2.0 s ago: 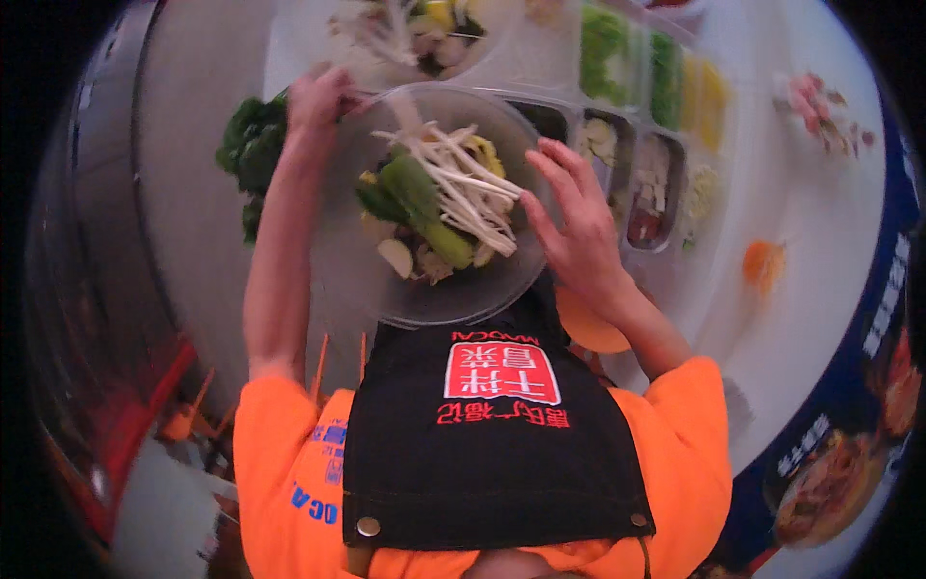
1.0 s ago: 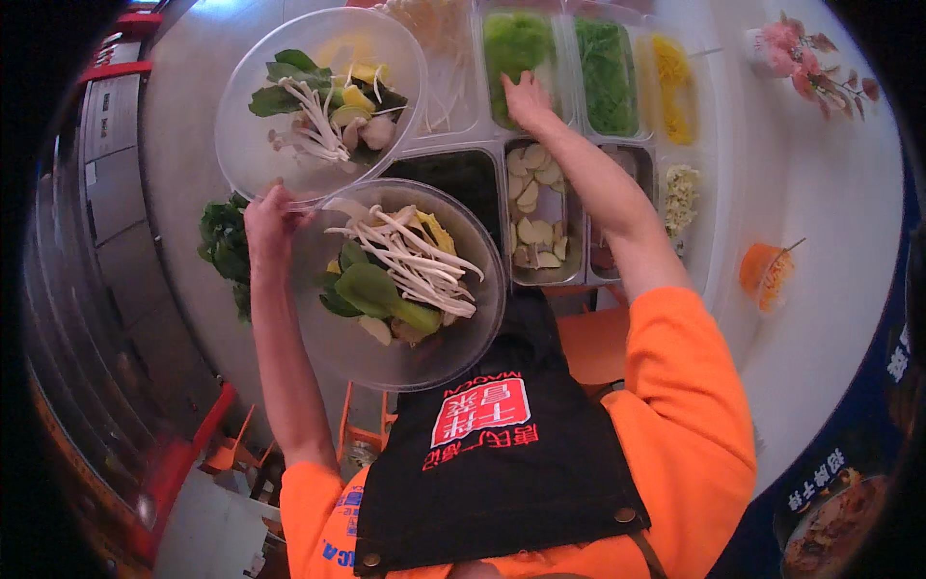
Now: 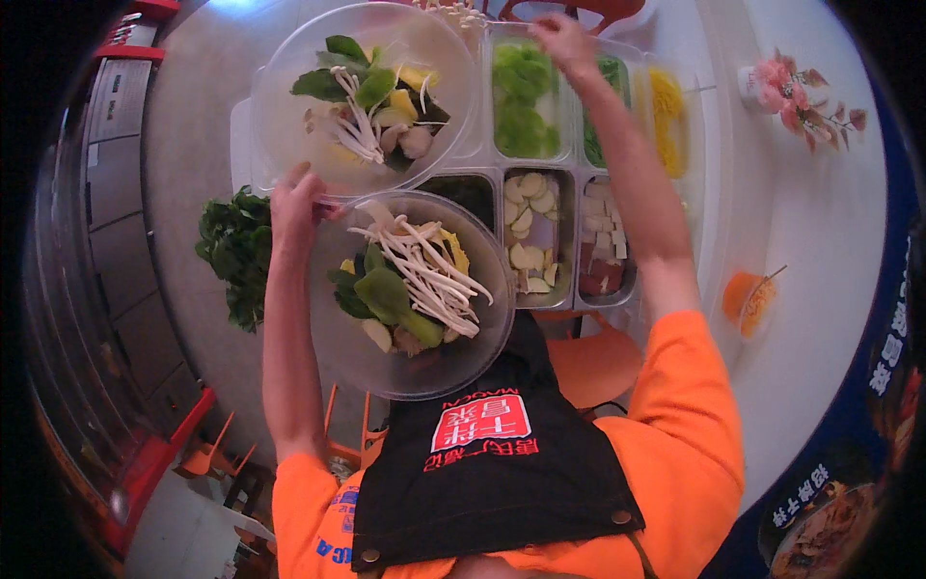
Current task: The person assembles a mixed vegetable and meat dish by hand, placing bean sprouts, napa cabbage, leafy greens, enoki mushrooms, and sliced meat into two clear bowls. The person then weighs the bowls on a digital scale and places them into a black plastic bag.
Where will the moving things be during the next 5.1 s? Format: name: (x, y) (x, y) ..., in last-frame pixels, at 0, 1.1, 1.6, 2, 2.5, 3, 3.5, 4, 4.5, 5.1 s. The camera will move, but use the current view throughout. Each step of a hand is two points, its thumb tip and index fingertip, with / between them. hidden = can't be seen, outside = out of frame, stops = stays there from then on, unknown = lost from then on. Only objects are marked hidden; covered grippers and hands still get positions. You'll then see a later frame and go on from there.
clear plastic bowl: (365, 98) (365, 93) (360, 104) (343, 109) (366, 94) (366, 90) (370, 91) (377, 92) (392, 84) (373, 101)
clear plastic bowl: (409, 294) (410, 287) (403, 286) (392, 288) (397, 280) (398, 279) (406, 282) (409, 286) (423, 283) (408, 292)
pale green vegetable slices: (376, 87) (387, 76) (374, 83) (369, 79) (391, 72) (391, 66) (394, 67) (406, 64) (424, 60) (407, 64)
pale green vegetable slices: hidden (517, 120) (426, 305) (415, 309) (418, 302) (422, 299) (432, 303) (433, 309) (441, 304) (432, 315)
pink meat slices: hidden hidden hidden hidden hidden hidden (570, 176) (560, 182) (573, 143) (385, 87)
left hand: (318, 179)/(316, 162) (319, 171)/(324, 182) (311, 176)/(314, 183) (293, 168)/(298, 177) (309, 159)/(311, 168) (310, 159)/(313, 170) (313, 168)/(320, 174) (320, 165)/(327, 166) (336, 161)/(342, 152) (319, 170)/(324, 159)
right hand: (519, 28)/(529, 21) (531, 135)/(523, 128) (593, 208)/(593, 197) (506, 279)/(511, 266) (553, 246)/(557, 232) (580, 186)/(576, 169) (565, 192)/(566, 171) (555, 187)/(563, 175) (574, 144)/(573, 127) (578, 192)/(582, 173)

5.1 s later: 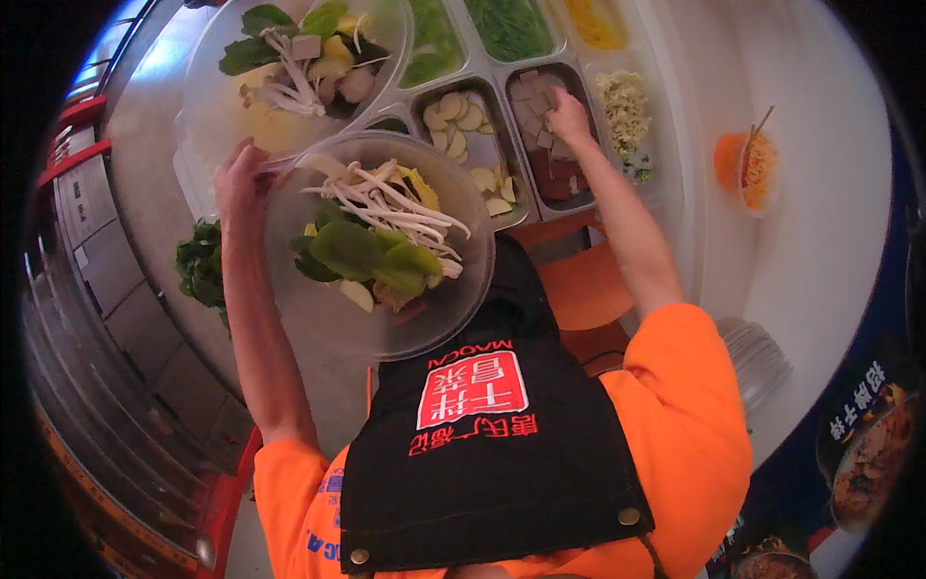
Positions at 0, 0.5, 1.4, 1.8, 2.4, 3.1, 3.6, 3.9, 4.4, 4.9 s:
clear plastic bowl: (297, 65) (296, 66) (298, 67) (298, 68) (299, 69) (314, 49) (303, 50) stops
clear plastic bowl: (379, 246) (376, 247) (376, 245) (373, 246) (370, 247) (383, 238) stops
pale green vegetable slices: (323, 19) (322, 21) hidden hidden hidden (346, 17) (326, 19) (328, 22) (320, 21) (327, 20)
pale green vegetable slices: (409, 265) (406, 266) (408, 261) (411, 259) (412, 257) (427, 254) (436, 236) (438, 231) (433, 235) (431, 237)
pink meat slices: (305, 48) (304, 47) (309, 50) (310, 49) (311, 51) (318, 46) stops
pink meat slices: (550, 98) (539, 98) (393, 231) (389, 232) (391, 233) hidden hidden hidden hidden hidden
dark red blood tofu slice: hidden hidden hidden (543, 173) (540, 167) (347, 73) (337, 70) stops
left hand: (257, 149)/(263, 137) (253, 152)/(262, 148) (260, 147)/(268, 152) (257, 148)/(265, 150) (256, 147)/(261, 152) (279, 138)/(281, 125) stops
right hand: (549, 108)/(550, 88) (534, 100)/(541, 99) (500, 166)/(498, 137) (552, 186)/(550, 163) (541, 160)/(546, 152) (514, 99)/(518, 91) (537, 153)/(542, 146) (545, 157)/(551, 145) (551, 149)/(553, 141) (550, 148)/(551, 144)

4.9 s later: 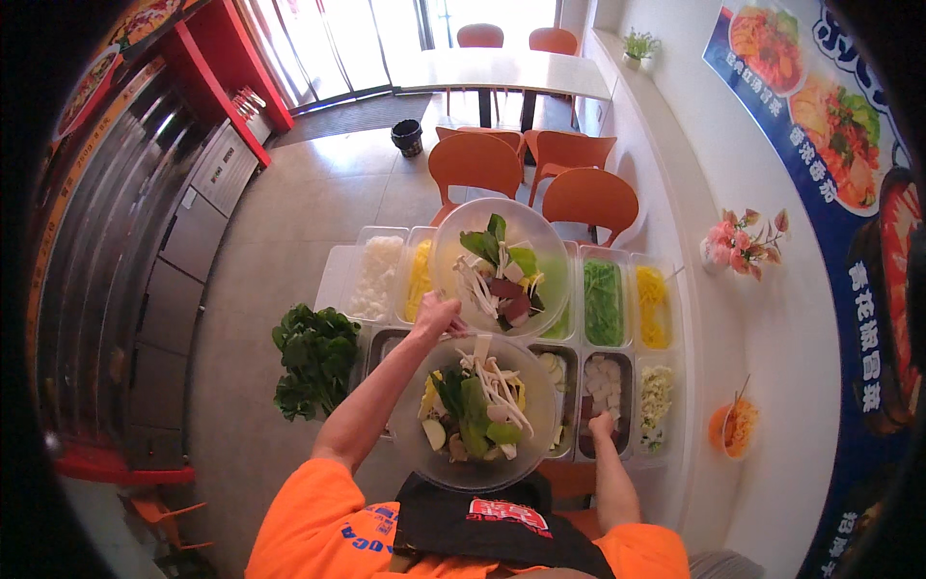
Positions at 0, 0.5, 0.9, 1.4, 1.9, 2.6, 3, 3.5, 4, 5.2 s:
clear plastic bowl: (499, 269) (495, 267) (491, 266) (491, 266) (494, 269) (490, 284) (491, 273) (477, 276) (491, 270) (484, 276)
pale green vegetable slices: (522, 259) (516, 257) (512, 256) (513, 256) (515, 258) hidden hidden (502, 258) (515, 257) hidden
pale green vegetable slices: (502, 433) (505, 428) (505, 427) (504, 427) (503, 427) (506, 429) (523, 428) stops
pink meat slices: (512, 272) (507, 270) (503, 268) (505, 268) hidden hidden (507, 266) (489, 272) (504, 270) hidden
dark red blood tofu slice: (506, 294) (502, 292) (499, 289) (499, 289) (502, 292) (501, 286) (500, 286) (484, 293) (499, 291) (491, 296)
dark red blood tofu slice: hidden hidden (595, 409) (592, 403) (587, 409) (587, 380) (445, 434) stops
bunch of green vegetable strips: hidden hidden hidden hidden hidden hidden hidden (584, 318) (595, 299) (510, 262)
left hand: (456, 305)/(455, 302) (454, 305)/(454, 305) (451, 305)/(448, 298) (451, 304)/(449, 303) (450, 303)/(450, 309) (446, 301)/(445, 310) (446, 302)/(450, 307) (435, 310)/(436, 307) (447, 308)/(446, 301) (442, 313)/(435, 303)
right hand: (595, 419)/(597, 417) (596, 420)/(601, 411) (589, 413)/(596, 409) (588, 405)/(590, 400) (581, 396)/(586, 397) (596, 399)/(594, 390) (609, 346)/(610, 337) (584, 324)/(583, 318) (599, 288)/(601, 280) (592, 307)/(593, 302)

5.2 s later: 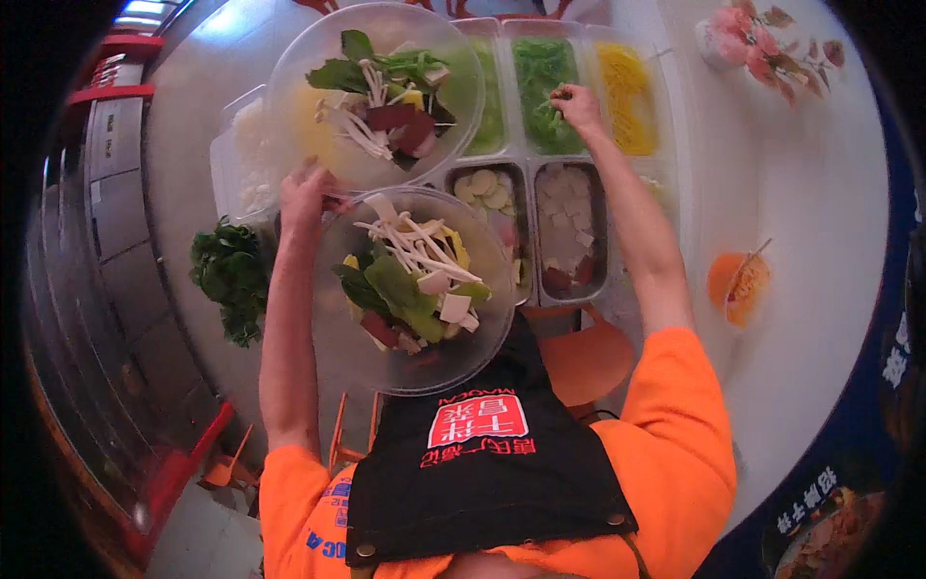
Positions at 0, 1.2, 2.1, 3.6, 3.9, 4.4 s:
clear plastic bowl: (412, 291) (416, 286) (397, 284) (404, 291) (394, 297) (390, 296)
dark red blood tofu slice: (395, 120) (414, 110) (405, 115) (409, 121) (400, 119) (397, 119)
dark red blood tofu slice: (379, 329) (376, 320) (369, 322) (366, 334) stops
bunch of green vegetable strips: (409, 68) (421, 70) stops
bunch of green vegetable strips: (550, 110) (404, 263) (384, 259) hidden (382, 271) (379, 270)
left hand: (327, 172)/(323, 156) (334, 156)/(341, 151) (321, 154)/(328, 156) (332, 165)/(338, 172) (316, 163)/(322, 168) (312, 166)/(316, 152)
right hand: (554, 99)/(554, 93) (587, 205)/(587, 180) (625, 201)/(634, 191) (605, 202)/(604, 181) (615, 193)/(615, 173) (616, 172)/(632, 165)

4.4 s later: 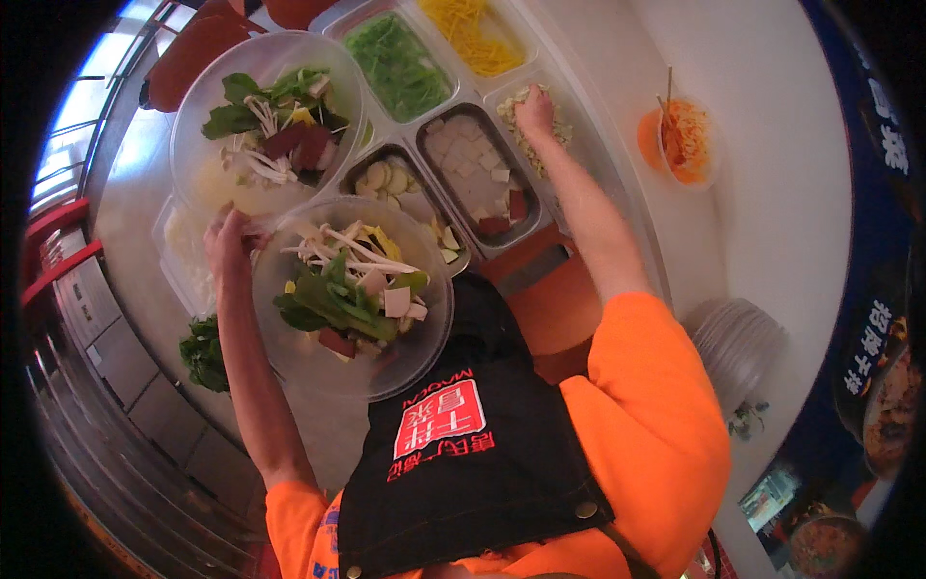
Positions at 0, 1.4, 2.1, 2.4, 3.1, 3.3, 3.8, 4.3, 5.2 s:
clear plastic bowl: (269, 127) (270, 136) (280, 169) (287, 178) (253, 170) (247, 174) (264, 161) (272, 156) (277, 163)
clear plastic bowl: (352, 298) (349, 303) (359, 296) (355, 297) (352, 325) (354, 330) (365, 322) (370, 318) (375, 324)
dark red blood tofu slice: (294, 142) (293, 149) (296, 156) (312, 160) (281, 182) (276, 186) (294, 173) (304, 165) (306, 178)
dark red blood tofu slice: (337, 342) (336, 347) (342, 341) (337, 342) (340, 370) (341, 375) (348, 366) (353, 363) (359, 367)
bunch of green vegetable strips: (297, 87) (298, 96) hidden hidden (274, 130) (269, 132) (283, 117) (293, 108) (302, 121)
bunch of green vegetable strips: (333, 278) (330, 281) (342, 275) (342, 275) (332, 306) (335, 311) (346, 300) (357, 298) (357, 301)
white cauliflower pieces: (527, 98) (387, 295) (398, 286) (399, 293) (389, 313) (391, 316) (402, 312) (413, 312) (413, 313)
small broccoli florets: hidden (558, 176) (574, 162) (410, 270) (365, 331) (367, 334) (377, 328) (388, 323) (388, 330)
bunch of yellow strips: hidden hidden hidden hidden (468, 75) (470, 76) (455, 50) (260, 201) (260, 213)
left hand: (238, 211)/(240, 201) (237, 220)/(245, 215) (247, 219)/(253, 223) (249, 215)/(258, 219) (234, 251)/(238, 244) (234, 259)/(234, 247) (248, 250)/(243, 232) (261, 245)/(255, 224) (259, 251)/(253, 236)
right hand: (520, 102)/(532, 90) (563, 179)/(564, 166) (568, 156)/(571, 152) (422, 266)/(418, 241) (472, 84)/(471, 70) (473, 79)/(471, 71) (455, 39)/(461, 31) (346, 64)/(346, 44) (471, 29)/(473, 19)

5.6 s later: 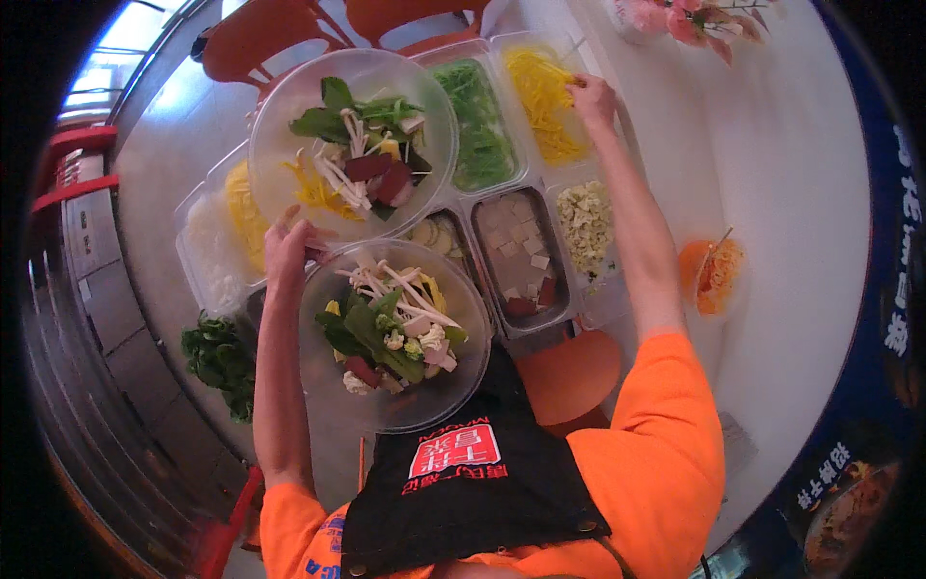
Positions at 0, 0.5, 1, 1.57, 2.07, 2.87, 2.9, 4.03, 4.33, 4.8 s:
clear plastic bowl: (353, 148) (355, 170) (336, 256) (386, 222) (311, 245) outside outside hidden hidden hidden
clear plastic bowl: (392, 336) (400, 322) (395, 323) (417, 315) (441, 369) (372, 451) (364, 450) (199, 406) (221, 441) (221, 451)
dark red blood tofu slice: (375, 172) (378, 184) (354, 246) (418, 229) (324, 276) outside outside hidden hidden hidden
dark red blood tofu slice: (363, 371) (368, 358) (361, 355) (379, 342) (413, 334) (384, 402) (374, 401) (183, 344) (205, 384) (206, 396)
bunch of green vegetable strips: (389, 113) (393, 119) hidden hidden (456, 164) (707, 484) (708, 501) hidden hidden hidden
white cauliflower pieces: (433, 339) (436, 338) (439, 338) (462, 335) hidden hidden hidden hidden hidden hidden
bunch of yellow strips: (320, 188) (325, 198) (310, 237) (360, 215) (288, 234) (457, 444) (447, 479) hidden hidden outside
bunch of yellow strips: (558, 83) (569, 113) (411, 293) (445, 293) (467, 392) (367, 479) (358, 478) (214, 449) (236, 478) (236, 489)
left hand: (307, 225)/(302, 207) (317, 211)/(322, 208) (337, 197)/(346, 200) (344, 174)/(352, 170) (285, 182)/(314, 157) (582, 240)/(588, 262) (606, 250)/(612, 272) (195, 242)/(298, 231) (179, 138)/(213, 145) (365, 421)/(430, 406)
right hand: (565, 88)/(570, 81) (582, 103)/(591, 97) (495, 311)/(508, 268) (478, 378)/(478, 348) (401, 422)/(416, 409) (307, 462)/(330, 448) (302, 462)/(323, 447) (161, 426)/(182, 412) (171, 459)/(196, 450) (170, 471)/(194, 463)

